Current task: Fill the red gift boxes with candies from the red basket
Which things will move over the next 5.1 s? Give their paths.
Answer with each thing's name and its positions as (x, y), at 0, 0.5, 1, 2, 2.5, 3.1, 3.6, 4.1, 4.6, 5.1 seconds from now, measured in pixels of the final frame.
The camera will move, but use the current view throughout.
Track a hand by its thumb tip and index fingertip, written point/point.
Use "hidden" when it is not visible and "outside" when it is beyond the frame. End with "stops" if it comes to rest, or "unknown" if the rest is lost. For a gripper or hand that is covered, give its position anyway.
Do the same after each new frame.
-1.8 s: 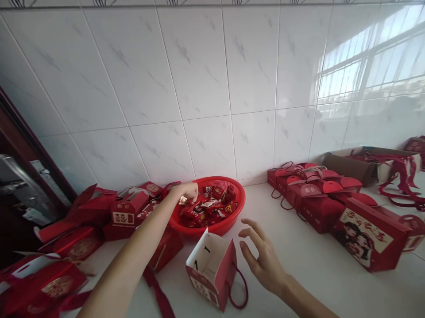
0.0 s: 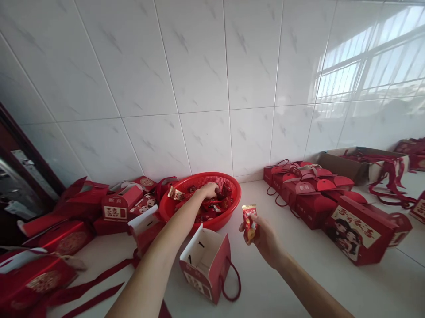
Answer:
red double-happiness gift box with cord handles: (206, 263) (206, 263) (206, 263) (206, 263) (206, 263) (206, 263) (206, 263) (209, 267) (210, 271) (212, 272)
red and gold snack packet: (250, 223) (250, 222) (255, 224) (251, 225) (255, 222) (257, 217) (257, 219) (239, 210) (211, 232) (207, 248)
red candy packet with white print: hidden (228, 193) (249, 219) (242, 226) (247, 219) (248, 218) (248, 221) (229, 218) (207, 237) (204, 253)
red candy packet with silver edge: hidden hidden hidden hidden (228, 183) (236, 211) (234, 217) (215, 221) (202, 242) (200, 257)
left hand: (223, 191)/(222, 189) (229, 191)/(230, 188) (228, 187)/(229, 189) (216, 195)/(215, 192) (228, 178)/(226, 187) (242, 210)/(243, 210) (243, 221)/(241, 215) (197, 252)/(200, 255) (184, 286)/(202, 234) (185, 280)/(206, 237)
right hand: (249, 216)/(245, 224) (248, 217)/(244, 213) (248, 219)/(248, 217) (242, 228)/(245, 225) (249, 221)/(248, 221) (250, 220)/(247, 217) (247, 224)/(244, 218) (230, 224)/(227, 211) (206, 246)/(205, 240) (207, 261)/(205, 256)

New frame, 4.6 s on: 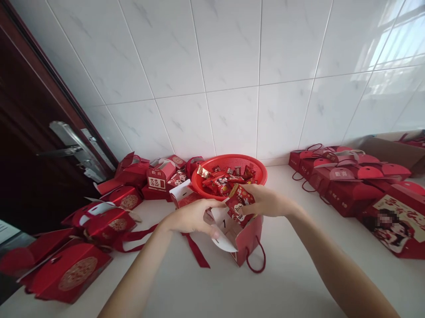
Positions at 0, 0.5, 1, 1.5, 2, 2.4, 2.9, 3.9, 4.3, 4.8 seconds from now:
red and gold snack packet: (242, 202) (237, 216) hidden hidden hidden hidden hidden hidden hidden hidden
red candy packet with white print: (239, 206) (235, 220) hidden hidden hidden hidden hidden hidden hidden hidden
red candy packet with silver edge: (235, 209) (231, 222) hidden hidden hidden hidden hidden hidden hidden hidden
left hand: (221, 240)/(232, 205) (221, 236)/(236, 207) (223, 238)/(235, 201) (223, 234)/(226, 206) (228, 236)/(230, 218) (237, 236)/(246, 221) (237, 230)/(226, 220) (238, 229)/(236, 218) (240, 229)/(236, 217) (237, 201)/(239, 196)
right hand: (238, 213)/(237, 208) (237, 226)/(236, 222) (243, 210)/(243, 210) (249, 217)/(242, 208) (252, 220)/(243, 214) (243, 210)/(239, 201) (250, 218)/(249, 215) (253, 237)/(246, 217) (260, 215)/(254, 203) (242, 203)/(243, 200)

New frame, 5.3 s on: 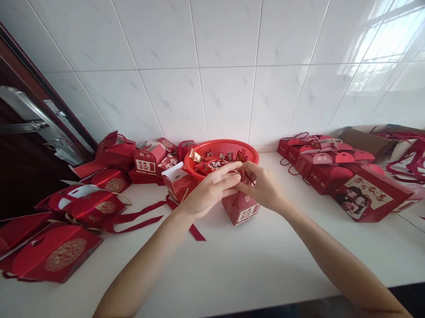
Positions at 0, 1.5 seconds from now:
red double-happiness gift box with cord handles: (241, 205) (286, 204)
left hand: (240, 175)/(246, 163) (262, 219)/(259, 193)
right hand: (239, 181)/(237, 175) (295, 175)/(295, 171)

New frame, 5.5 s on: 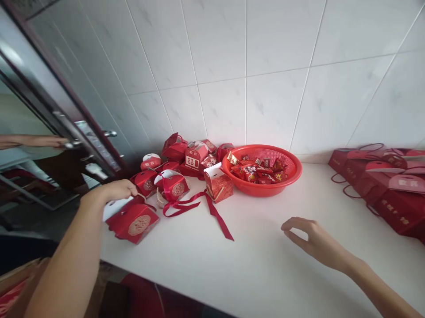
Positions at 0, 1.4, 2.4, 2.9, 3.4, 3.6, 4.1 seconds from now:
red gift box with gold emblem, rounded flaps and ribbon handles: (135, 221) (240, 219) (246, 220) (243, 219) (248, 215) stops
left hand: (128, 194)/(135, 192) (235, 190)/(237, 196) (240, 231)/(225, 231) (240, 224)/(244, 193) (248, 182)/(253, 170) (246, 182)/(253, 164) (240, 168)/(247, 158)
right hand: (285, 229)/(281, 235) (266, 217)/(251, 209) (262, 228)/(256, 203) (266, 210)/(263, 196) (279, 158)/(275, 161) (287, 157)/(284, 159) (279, 161)/(279, 163)

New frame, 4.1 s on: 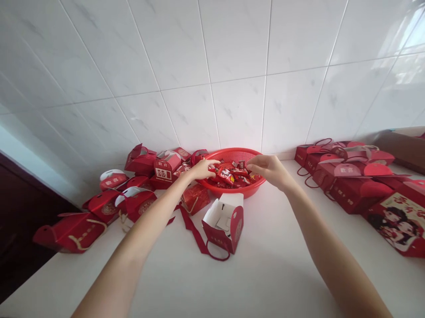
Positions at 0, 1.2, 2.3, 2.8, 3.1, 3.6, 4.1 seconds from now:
bright red snack packet with gold print: (224, 173) (235, 168) (239, 167) (238, 168) (238, 168) (239, 173) (237, 173)
left hand: (215, 176)/(221, 164) (231, 166)/(230, 170) unknown
right hand: (246, 166)/(246, 168) (232, 171)/(238, 171) (242, 165)/(248, 167) (242, 167)/(247, 167) (242, 168)/(245, 168) (242, 169)/(244, 169) (237, 162)/(238, 165)

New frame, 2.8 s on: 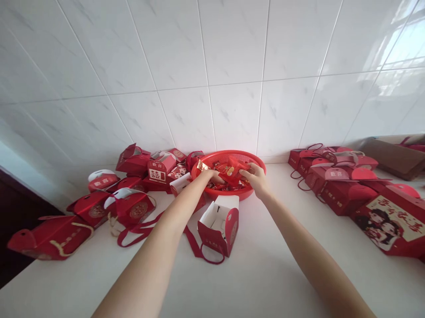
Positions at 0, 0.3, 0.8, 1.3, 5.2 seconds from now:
bright red snack packet with gold print: (234, 170) (234, 170) (235, 175) (233, 175) (247, 167)
pink and red candy packet: hidden hidden (217, 163) (219, 170) (244, 165)
right hand: (238, 169)/(243, 170) (239, 170)/(241, 170) (238, 171)/(240, 171) (233, 164)/(235, 167) (244, 156)/(245, 161)

